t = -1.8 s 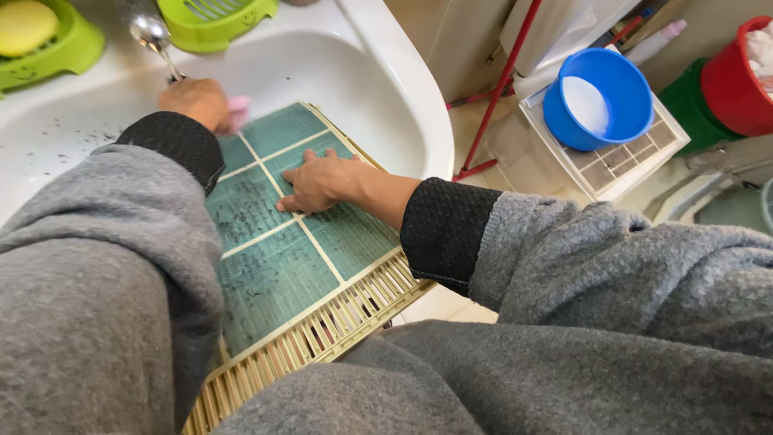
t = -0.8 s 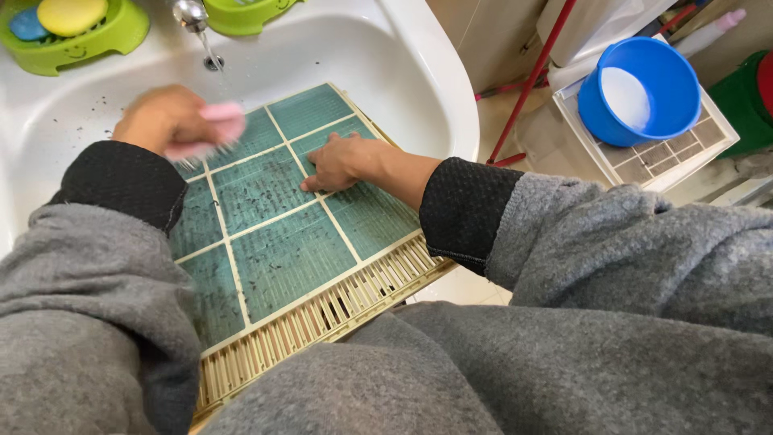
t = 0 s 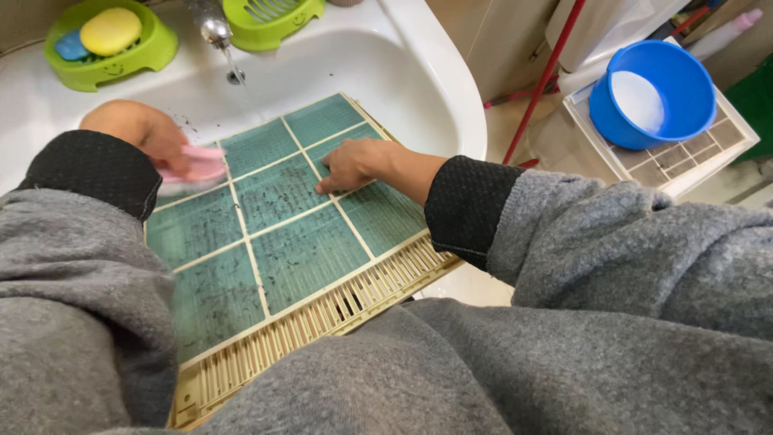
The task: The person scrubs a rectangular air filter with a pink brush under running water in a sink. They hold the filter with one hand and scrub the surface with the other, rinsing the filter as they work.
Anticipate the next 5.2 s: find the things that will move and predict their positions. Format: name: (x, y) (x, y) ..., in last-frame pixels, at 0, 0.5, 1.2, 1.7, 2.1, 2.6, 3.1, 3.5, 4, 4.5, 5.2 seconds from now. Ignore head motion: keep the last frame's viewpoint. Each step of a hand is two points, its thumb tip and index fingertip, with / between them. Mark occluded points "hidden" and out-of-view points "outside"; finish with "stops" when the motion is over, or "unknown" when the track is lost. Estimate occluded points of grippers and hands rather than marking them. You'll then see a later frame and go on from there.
pink scrub brush: (193, 167) (209, 134) (251, 95) (254, 105) (282, 97) (239, 105) (225, 126) (258, 96) (270, 115) (232, 81) (259, 109)
green mesh air filter: (279, 193) (275, 193) (282, 189) (284, 191) (288, 188) (284, 189) (279, 192) (260, 202) stops
left hand: (187, 175)/(182, 168) (220, 155)/(217, 146) (257, 83)/(243, 91) (282, 104)/(252, 100) (292, 119)/(272, 103) (248, 105)/(223, 102) (237, 140)/(216, 137) (271, 106)/(258, 109) (274, 132)/(257, 114) (248, 89)/(213, 75) (266, 129)/(252, 101)
right hand: (320, 190)/(330, 163) (318, 189)/(331, 166) (379, 145)/(390, 127) (396, 133)/(404, 121) (390, 136)/(398, 121) (391, 130)/(391, 114) (379, 117)/(389, 126) (354, 115)/(350, 106) (348, 108)/(347, 95) stops

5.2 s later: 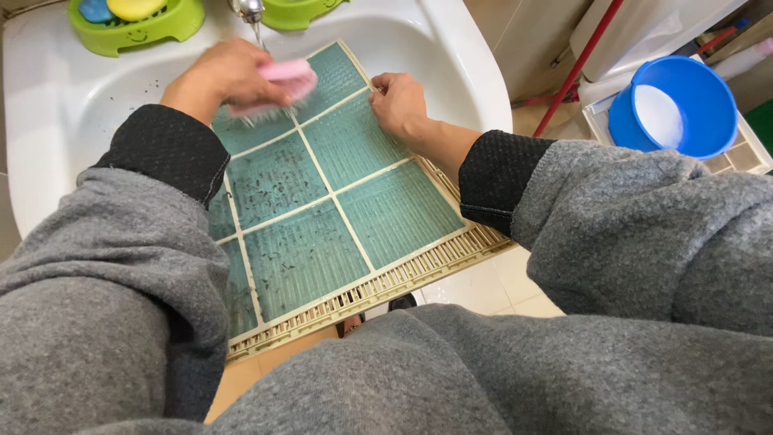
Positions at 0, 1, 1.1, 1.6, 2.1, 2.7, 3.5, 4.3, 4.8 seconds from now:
pink scrub brush: (280, 87) (263, 71) (272, 69) (267, 78) (270, 60) (259, 67) (243, 74) (259, 84) (283, 96)
green mesh air filter: (274, 180) (278, 179) (279, 180) (279, 183) (280, 183) (297, 162) (296, 167) (299, 163) (316, 161)
left hand: (287, 108)/(274, 79) (276, 89)/(261, 68) (276, 91)/(258, 70) (274, 84)/(250, 75) (281, 77)/(263, 72) (276, 76)/(243, 64) (261, 76)/(233, 84) (273, 86)/(250, 83) (289, 105)/(268, 100)
right hand: (376, 95)/(376, 78) (377, 96)/(377, 83) (377, 96)/(377, 80) (377, 97)/(377, 81) (380, 96)/(380, 80) (411, 85)/(414, 69) (407, 90)/(411, 74) (414, 90)/(418, 75) (428, 91)/(434, 81)

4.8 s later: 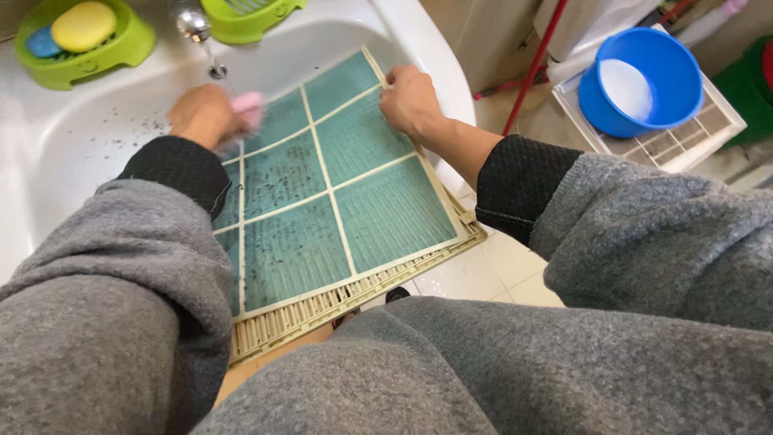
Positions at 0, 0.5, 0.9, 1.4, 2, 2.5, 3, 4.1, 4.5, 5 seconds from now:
pink scrub brush: (244, 112) (244, 98) (262, 89) (271, 108) (223, 99) (269, 86) (234, 85) (266, 115) (283, 119) (287, 126)
left hand: (251, 121)/(229, 118) (260, 113)/(233, 109) (268, 110)/(245, 107) (277, 107)/(248, 113) (233, 108)/(206, 107) (281, 86)/(268, 88) (241, 94)/(212, 97) (263, 115)/(246, 114) (280, 132)/(259, 123) (294, 140)/(273, 123)
right hand: (385, 93)/(391, 82) (388, 103)/(390, 91) (391, 107)/(386, 94) (393, 108)/(385, 107) stops

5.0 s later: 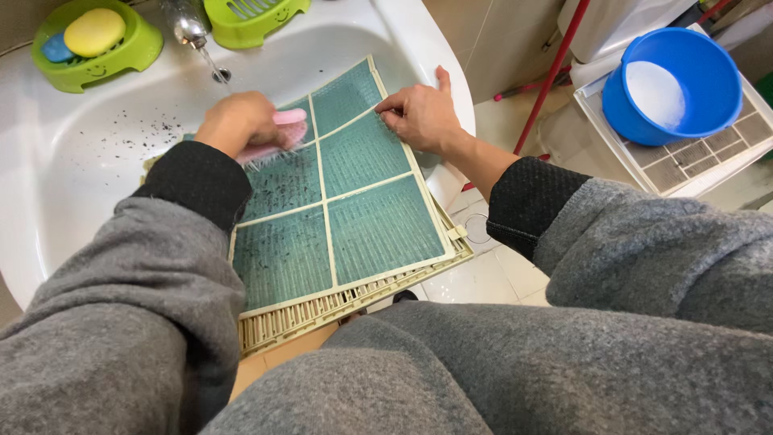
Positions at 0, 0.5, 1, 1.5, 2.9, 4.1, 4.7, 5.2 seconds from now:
pink scrub brush: (280, 132) (277, 116) (246, 107) (260, 124) (229, 102) (254, 132) (245, 92) (255, 123)
left hand: (286, 145)/(267, 128) (270, 137)/(263, 114) (256, 121)/(241, 111) (258, 139)/(246, 124) (236, 116)/(216, 112) (247, 142)/(237, 128) (253, 109)/(236, 107) (260, 131)/(250, 117)

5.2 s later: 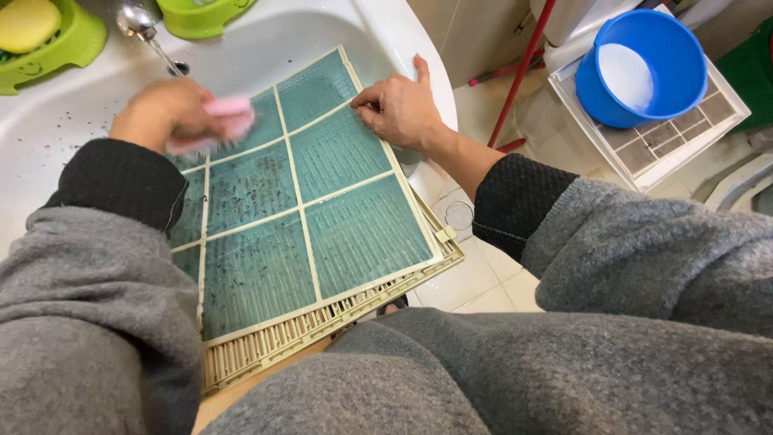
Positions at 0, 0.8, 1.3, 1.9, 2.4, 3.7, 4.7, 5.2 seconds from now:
pink scrub brush: (220, 122) (270, 96) (262, 122) (149, 137) (196, 96) (222, 88) (142, 124) (257, 96)
left hand: (227, 131)/(215, 115) (271, 115)/(250, 100) (249, 135)/(229, 120) (165, 143)/(141, 137) (200, 123)/(183, 102) (224, 105)/(201, 103) (163, 113)/(144, 120) (262, 107)/(240, 97)
right hand: (367, 109)/(356, 112) (365, 109)/(357, 111) (363, 111)/(355, 113) (362, 112)/(356, 114) (362, 111)/(354, 113) (358, 109)/(351, 109) (362, 102)/(356, 101) (372, 102)/(380, 76)

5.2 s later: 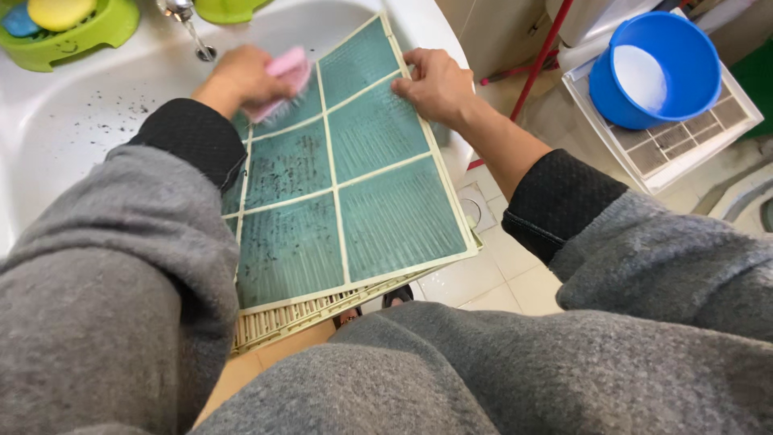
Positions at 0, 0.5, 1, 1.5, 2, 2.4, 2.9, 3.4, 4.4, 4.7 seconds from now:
pink scrub brush: (283, 82) (299, 85) (209, 77) (197, 96) (218, 78) (197, 96) (263, 86) (282, 113) (192, 107) (189, 112)
left hand: (287, 92)/(266, 82) (292, 102)/(267, 86) (222, 52)/(213, 72) (191, 61)/(200, 78) (230, 88)/(205, 81) (217, 106)/(187, 103) (271, 112)/(247, 91) (268, 132)/(245, 114) (208, 126)/(173, 118) (214, 125)/(179, 119)
right hand: (397, 88)/(406, 63) (403, 90)/(408, 60) (403, 90)/(410, 60) (405, 90)/(410, 60) (403, 89)/(411, 58) (407, 89)/(415, 58) (409, 90)/(415, 61) (408, 94)/(415, 63) (413, 82)/(416, 55) (415, 82)/(417, 54)

